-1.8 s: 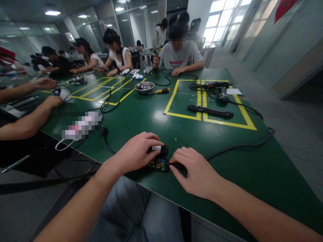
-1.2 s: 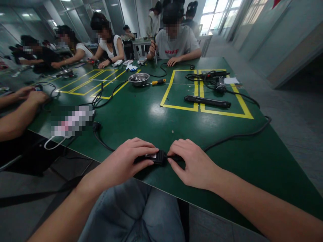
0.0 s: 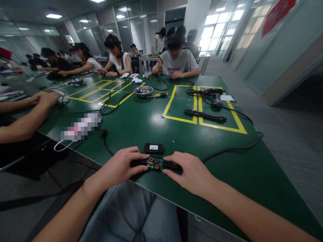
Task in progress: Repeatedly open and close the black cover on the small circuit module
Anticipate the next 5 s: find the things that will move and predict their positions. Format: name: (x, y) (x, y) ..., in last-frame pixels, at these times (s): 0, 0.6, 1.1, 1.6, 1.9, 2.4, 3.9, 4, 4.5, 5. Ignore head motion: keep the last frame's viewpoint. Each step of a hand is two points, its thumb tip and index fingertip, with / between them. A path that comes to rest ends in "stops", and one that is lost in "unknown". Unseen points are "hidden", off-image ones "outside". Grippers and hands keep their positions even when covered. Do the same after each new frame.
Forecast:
black plastic cover with white label: (154, 148) (154, 150) (157, 164) (154, 150) (150, 149) stops
left hand: (147, 167)/(152, 158) (151, 154)/(156, 153) (155, 169)/(164, 163) (154, 155)/(156, 150) (149, 164)/(152, 156) (145, 169)/(150, 158) (146, 167)/(151, 159) (146, 166)/(151, 159) (141, 163)/(144, 167) (151, 153)/(158, 147)
right hand: (165, 171)/(162, 162) (170, 167)/(168, 169) (171, 168)/(170, 170) (172, 168)/(170, 169) (167, 170)/(163, 164) (168, 170)/(163, 163) (167, 171)/(163, 163) (167, 171)/(163, 163) (171, 166)/(169, 170) (173, 168)/(170, 169)

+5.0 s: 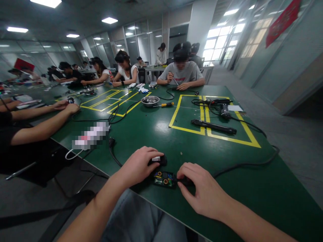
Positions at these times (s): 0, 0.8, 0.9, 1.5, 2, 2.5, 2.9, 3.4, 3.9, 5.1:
black plastic cover with white label: (157, 161) (167, 179) (168, 179) (162, 161) (162, 161) (162, 161) (163, 165) (165, 177) (161, 161) (163, 161)
left hand: (159, 164)/(165, 157) (166, 185)/(174, 179) (166, 185)/(174, 180) (155, 167)/(157, 168) (152, 182)/(158, 171) (155, 167)/(160, 168) (162, 170)/(170, 162) (160, 181)/(170, 174) (159, 166)/(161, 161) (153, 183)/(158, 170)
right hand: (181, 181)/(179, 183) (182, 182)/(183, 183) (182, 182)/(182, 183) (176, 184)/(172, 176) (176, 187)/(171, 176) (179, 180)/(177, 184) (181, 179)/(181, 186) (181, 182)/(180, 186) (180, 182)/(180, 185) (175, 186)/(169, 176)

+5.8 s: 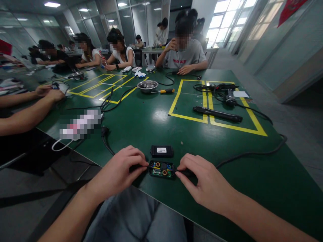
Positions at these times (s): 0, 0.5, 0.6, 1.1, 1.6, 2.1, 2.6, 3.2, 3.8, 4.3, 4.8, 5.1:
black plastic cover with white label: (162, 151) (162, 153) (163, 164) (159, 148) (159, 149) (159, 149) (159, 150) (165, 169) (160, 150) (159, 151) (159, 151) (155, 151)
left hand: (146, 165)/(149, 169) (161, 157)/(169, 151) (161, 168)/(171, 161) (158, 155)/(160, 153) (150, 171)/(153, 162) (146, 167)/(151, 167) (158, 153)/(164, 148) (162, 173)/(174, 169) (157, 156)/(159, 156) (151, 172)/(155, 163) (155, 159)/(159, 159) (159, 154)/(165, 147)
right hand: (179, 170)/(179, 174) (180, 173)/(179, 175) (180, 173)/(181, 175) (181, 173)/(179, 176) (174, 178)/(167, 166) (178, 173)/(174, 172) (179, 169)/(179, 174) (180, 172)/(180, 174) (174, 175)/(170, 168) (172, 174)/(169, 166) (180, 170)/(178, 173) (181, 172)/(180, 173)

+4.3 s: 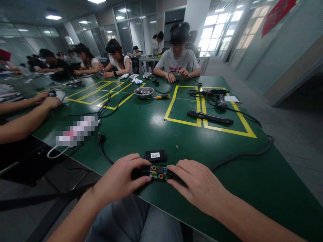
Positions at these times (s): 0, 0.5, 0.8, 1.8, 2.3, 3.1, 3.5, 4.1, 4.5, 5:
black plastic cover with white label: (155, 156) (155, 156) (152, 156) (155, 154) (156, 153) (161, 174) (157, 154) (157, 151) stops
small black circuit module with cord: (158, 172) (161, 174) (159, 173) (159, 173) (161, 171) (162, 179) (162, 173) stops
left hand: (149, 178)/(152, 168) (152, 165)/(155, 164) (155, 159)/(162, 152) (154, 162)/(156, 158) (151, 172)/(153, 169) (164, 178)/(171, 167) (159, 159)/(160, 152) (151, 175)/(152, 168) (146, 171)/(151, 169) (156, 155)/(160, 147)
right hand: (169, 180)/(166, 171) (176, 174)/(174, 178) (178, 177)/(177, 178) (172, 180)/(168, 171) (173, 177)/(171, 173) (177, 178)/(177, 175) (176, 176)/(176, 172) (171, 180)/(168, 172) (175, 176)/(173, 173) (178, 175)/(178, 175)

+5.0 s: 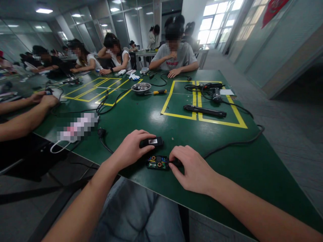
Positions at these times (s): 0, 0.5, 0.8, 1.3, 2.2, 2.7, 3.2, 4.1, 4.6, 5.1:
black plastic cover with white label: (153, 142) (157, 160) (154, 143) (153, 144) (155, 146) (155, 150) (154, 145) (154, 145) (154, 149) (157, 160)
left hand: (153, 147)/(157, 139) (156, 166)/(161, 157) (151, 147)/(150, 144) (149, 164)/(152, 155) (155, 152)/(160, 144) (153, 155)/(156, 148) (147, 157)/(151, 153) (146, 160)/(149, 163) (156, 154)/(162, 145) (158, 163)/(162, 155)
right hand: (173, 164)/(173, 164) (176, 166)/(176, 162) (169, 165)/(166, 157) (167, 167)/(164, 160) (174, 164)/(174, 164) (177, 166)/(177, 164) (168, 167)/(166, 161) (175, 162)/(174, 166) (176, 164)/(176, 164) (175, 164)/(176, 164)

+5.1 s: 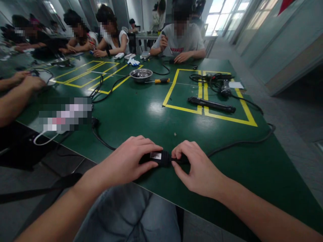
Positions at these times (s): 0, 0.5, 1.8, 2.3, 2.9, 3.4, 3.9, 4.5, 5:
black plastic cover with white label: (157, 157) (153, 141) (154, 140) (153, 140) (158, 157) (153, 138) stops
left hand: (157, 160)/(162, 151) (148, 154)/(151, 147) (150, 142)/(157, 137) (146, 146)/(156, 139) (149, 162)/(165, 157) (145, 143)/(150, 142) (146, 162)/(152, 151) (140, 157)/(146, 157) (144, 152)/(149, 156)
right hand: (176, 161)/(177, 162) (166, 166)/(162, 155) (175, 159)/(174, 163) (175, 160)/(175, 164) (174, 160)/(174, 164) (173, 161)/(169, 160) (166, 164)/(161, 154) (172, 161)/(167, 160) (174, 159)/(173, 163)

